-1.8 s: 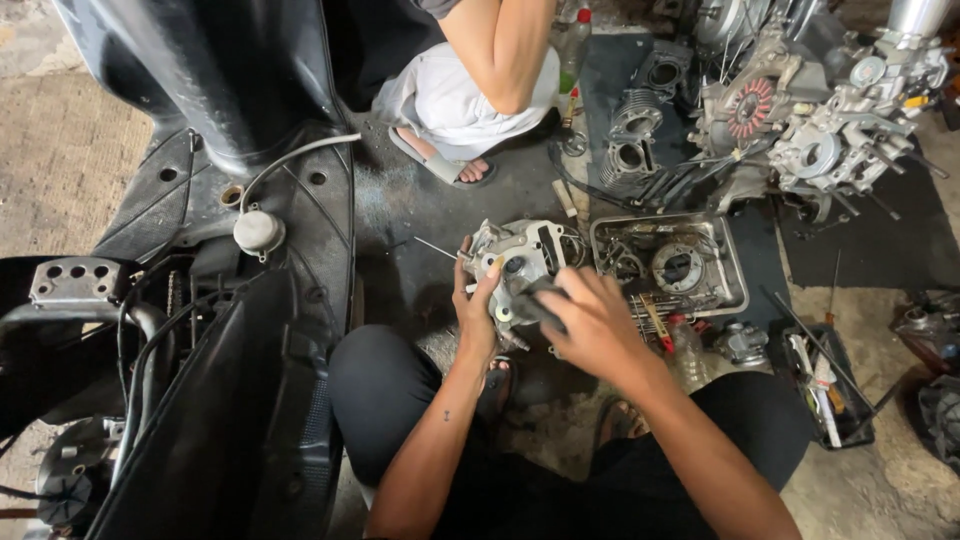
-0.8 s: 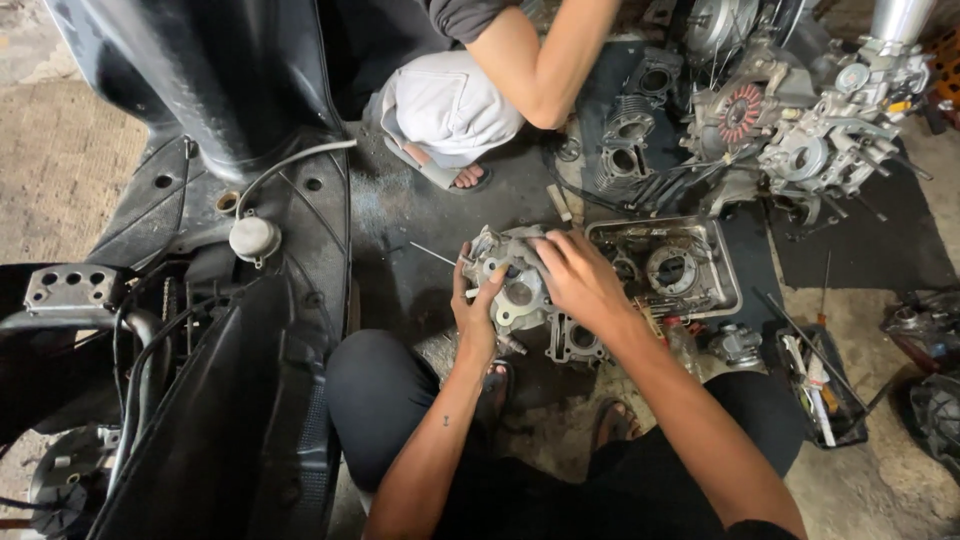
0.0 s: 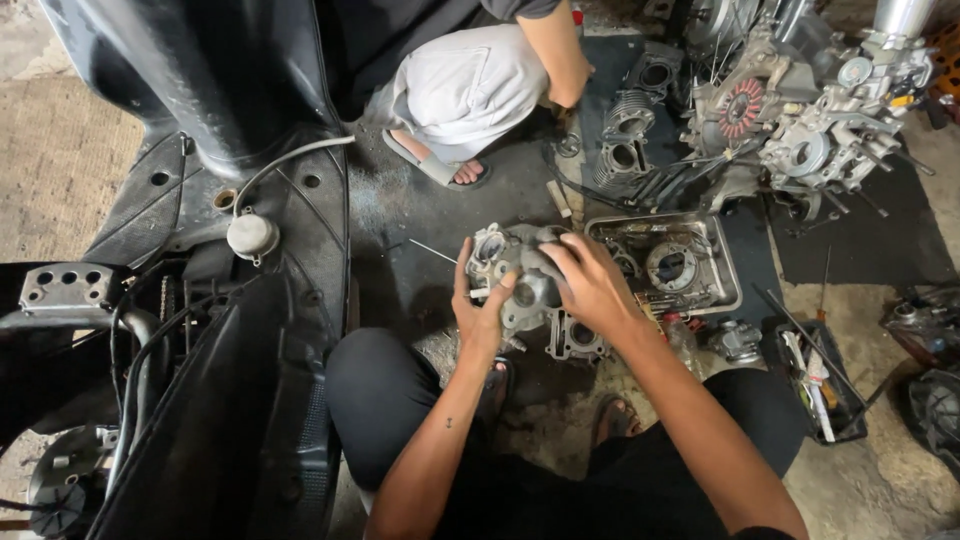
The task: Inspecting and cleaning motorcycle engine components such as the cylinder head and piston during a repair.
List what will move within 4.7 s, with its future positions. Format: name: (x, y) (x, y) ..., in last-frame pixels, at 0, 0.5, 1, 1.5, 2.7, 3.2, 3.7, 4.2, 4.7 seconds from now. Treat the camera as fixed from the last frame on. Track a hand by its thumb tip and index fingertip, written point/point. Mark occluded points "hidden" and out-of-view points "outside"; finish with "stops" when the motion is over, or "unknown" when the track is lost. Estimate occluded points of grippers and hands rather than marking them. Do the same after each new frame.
silver aluminium cylinder head: (513, 273) (507, 264) (514, 266) (515, 270) (521, 278) (521, 276) (542, 284) (542, 293) (549, 297)
grey cleaning rag: (543, 253) (551, 243) (546, 269) (563, 236) (586, 260) (597, 284) hidden hidden hidden
left hand: (523, 275)/(470, 236) (530, 282)/(465, 240) (533, 281)/(473, 235) (536, 286)/(477, 235) (533, 281)/(484, 240) (527, 282)/(471, 241) (520, 281)/(496, 242) (521, 277)/(510, 250) (548, 297)/(520, 245)
right hand: (559, 266)/(545, 246) (550, 255)/(560, 237) (565, 269)/(552, 241) (550, 236)/(558, 225) (602, 254)/(598, 258) (576, 264)/(577, 261) (577, 276)/(571, 272) (586, 285)/(582, 282) (586, 287)/(583, 286)

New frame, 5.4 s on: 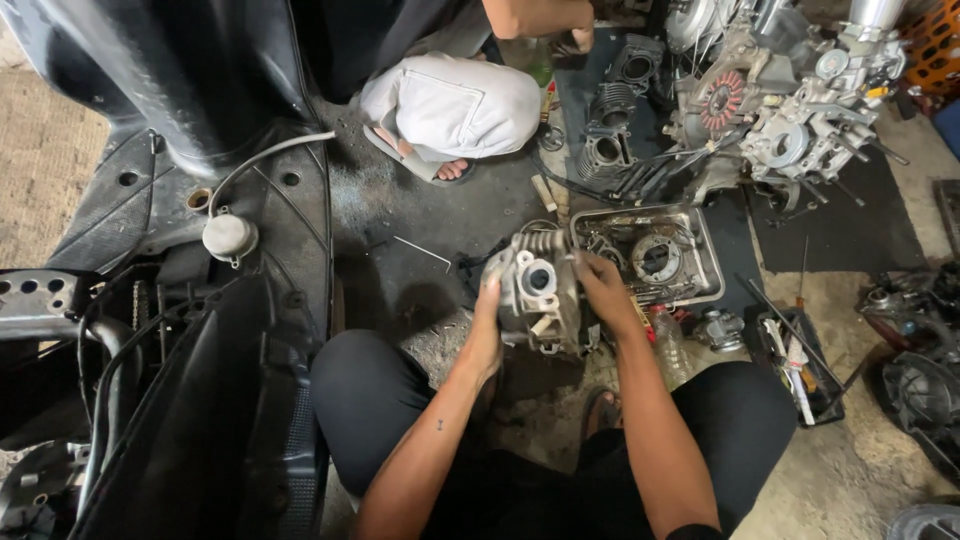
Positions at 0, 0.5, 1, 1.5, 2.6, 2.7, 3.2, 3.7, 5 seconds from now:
silver aluminium cylinder head: (538, 293) (515, 266) (506, 260) stops
grey cleaning rag: hidden (573, 262) (542, 255) (567, 263) (538, 246) (532, 243) (534, 250) (531, 238) (528, 233)
left hand: (493, 268)/(492, 253) (505, 270)/(463, 240) (515, 270)/(452, 234) (511, 267)/(458, 234) (510, 263)/(455, 236) stops
right hand: (577, 258)/(565, 260) (571, 247)/(562, 239) (549, 259)/(544, 245) (565, 235)/(568, 257) (515, 248)/(533, 249) (514, 240)/(533, 253) (525, 259)/(518, 232) (517, 237)/(542, 253) (517, 235)/(544, 250)

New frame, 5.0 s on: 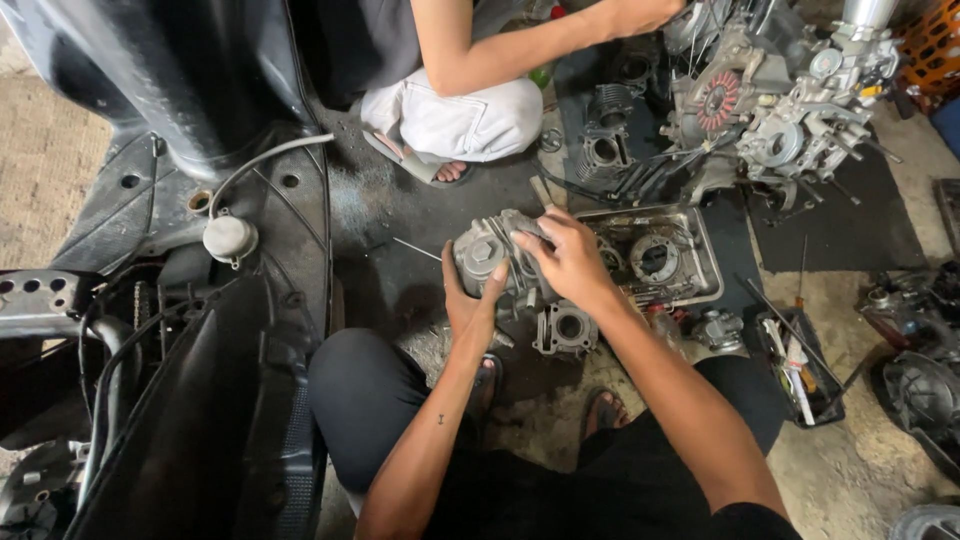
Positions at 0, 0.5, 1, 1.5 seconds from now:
grey cleaning rag: (525, 233) (536, 245) (550, 259) (529, 238)
right hand: (514, 235)/(541, 250) (518, 248)/(529, 238) (523, 219)/(538, 248) (508, 247)/(519, 231)

